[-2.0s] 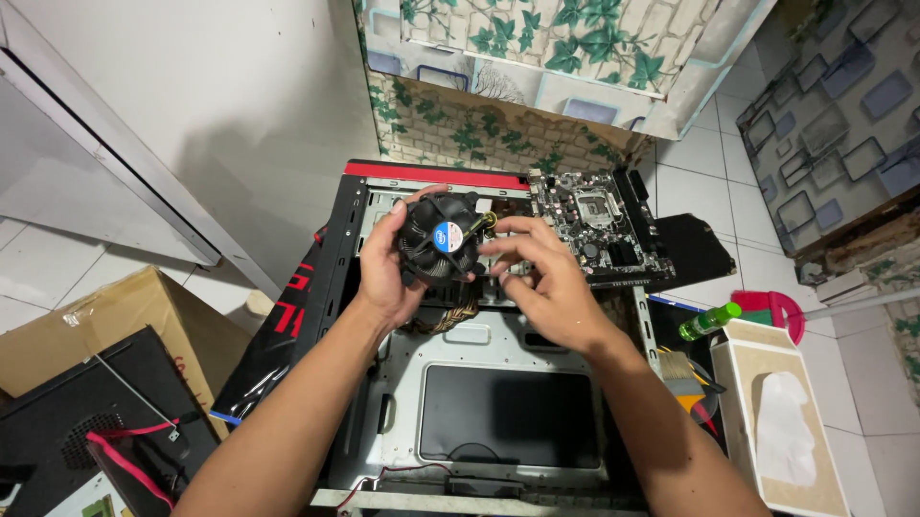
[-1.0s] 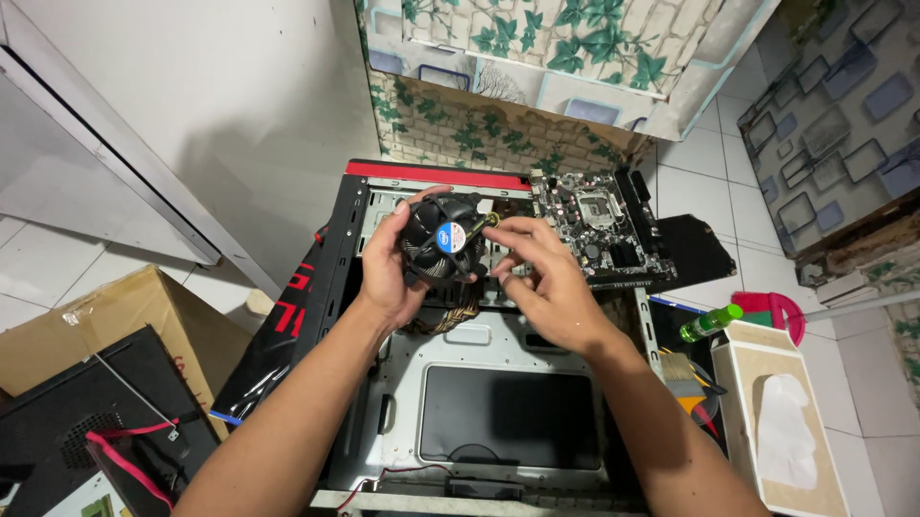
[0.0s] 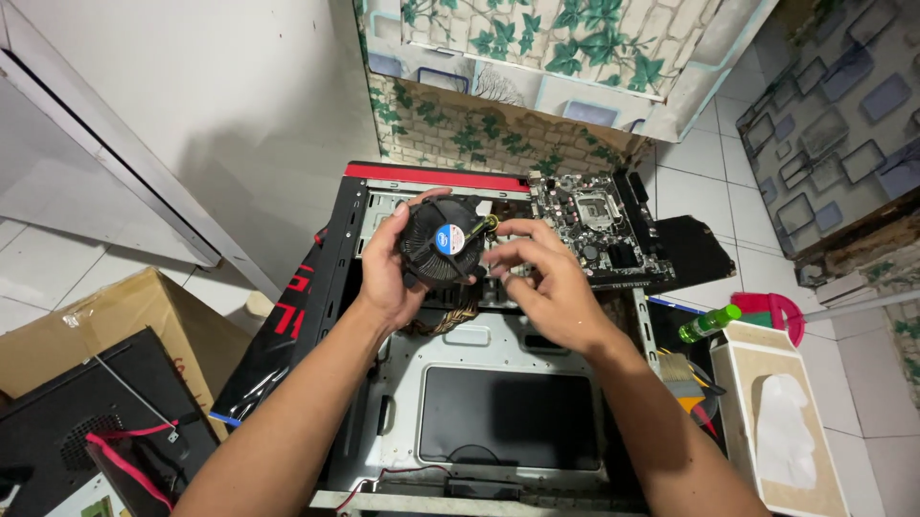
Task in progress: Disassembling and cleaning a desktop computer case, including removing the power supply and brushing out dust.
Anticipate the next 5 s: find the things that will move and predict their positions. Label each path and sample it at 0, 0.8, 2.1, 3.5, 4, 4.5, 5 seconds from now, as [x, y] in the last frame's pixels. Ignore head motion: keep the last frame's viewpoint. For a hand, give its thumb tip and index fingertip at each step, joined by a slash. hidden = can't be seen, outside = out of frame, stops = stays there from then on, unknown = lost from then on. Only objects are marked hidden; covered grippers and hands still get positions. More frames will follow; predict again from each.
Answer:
right hand: [509, 278]/[488, 265] [510, 276]/[486, 232] [515, 281]/[499, 296] [512, 276]/[489, 231] [510, 277]/[486, 235] [515, 276]/[490, 257] [513, 277]/[489, 258]

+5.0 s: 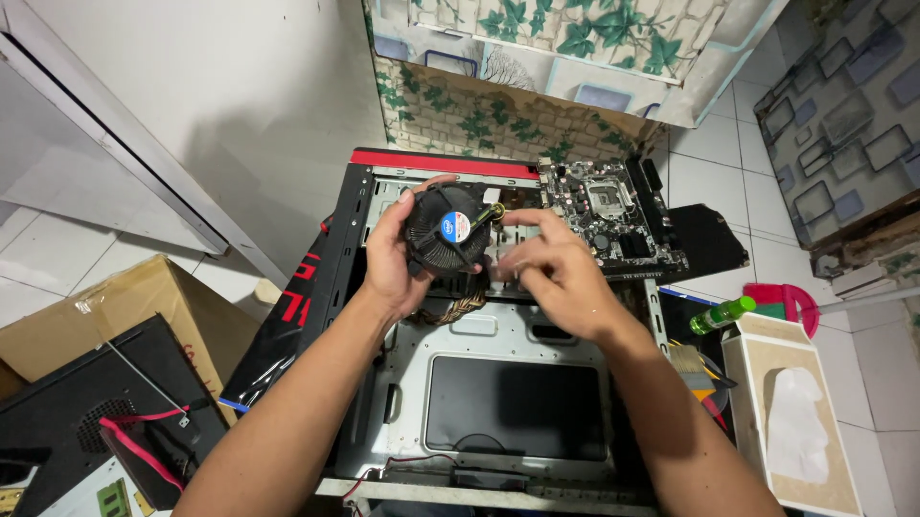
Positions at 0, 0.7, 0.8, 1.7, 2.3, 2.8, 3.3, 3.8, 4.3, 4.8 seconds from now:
right hand: [520, 269]/[495, 249] [518, 267]/[493, 223] [516, 266]/[491, 226] [518, 269]/[491, 225] [519, 271]/[494, 223] [525, 273]/[508, 286] [519, 269]/[495, 221] [524, 273]/[507, 278] [519, 270]/[496, 225] [519, 271]/[500, 271]

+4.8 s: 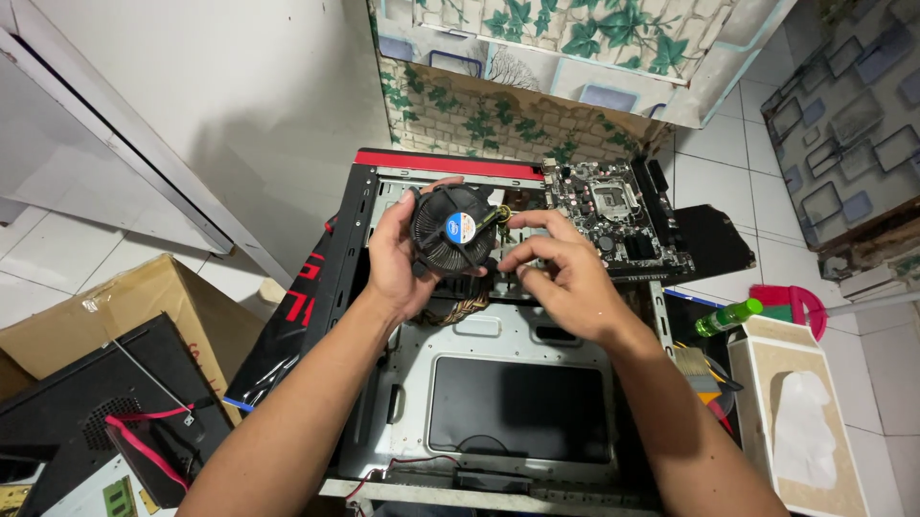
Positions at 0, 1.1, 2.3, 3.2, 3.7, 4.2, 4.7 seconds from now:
left hand: [406, 194]/[455, 178] [408, 193]/[449, 183] [409, 192]/[449, 180] [410, 190]/[449, 177] [411, 193]/[452, 180] [434, 204]/[455, 184] [430, 203]/[454, 186]
right hand: [524, 272]/[505, 272] [524, 271]/[500, 252] [524, 270]/[498, 231] [523, 271]/[499, 223] [526, 270]/[501, 247] [525, 268]/[500, 242] [523, 269]/[499, 234]

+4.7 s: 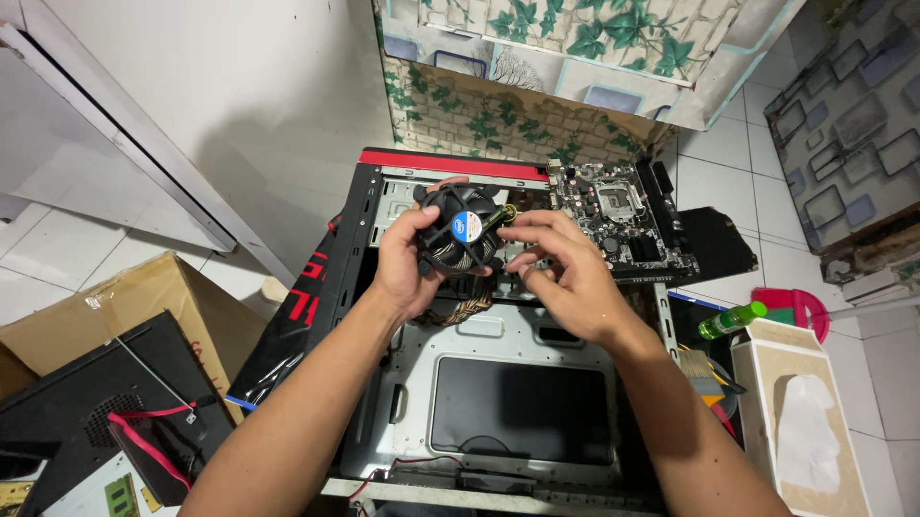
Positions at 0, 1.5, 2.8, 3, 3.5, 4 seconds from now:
left hand: [435, 203]/[459, 186] [411, 189]/[458, 177] [446, 219]/[457, 189] [445, 220]/[457, 189] [441, 244]/[464, 181] [430, 233]/[451, 179]
right hand: [528, 269]/[504, 234] [525, 274]/[506, 220] [524, 273]/[497, 241] [524, 274]/[497, 244] [525, 273]/[500, 252] [571, 231]/[558, 216]

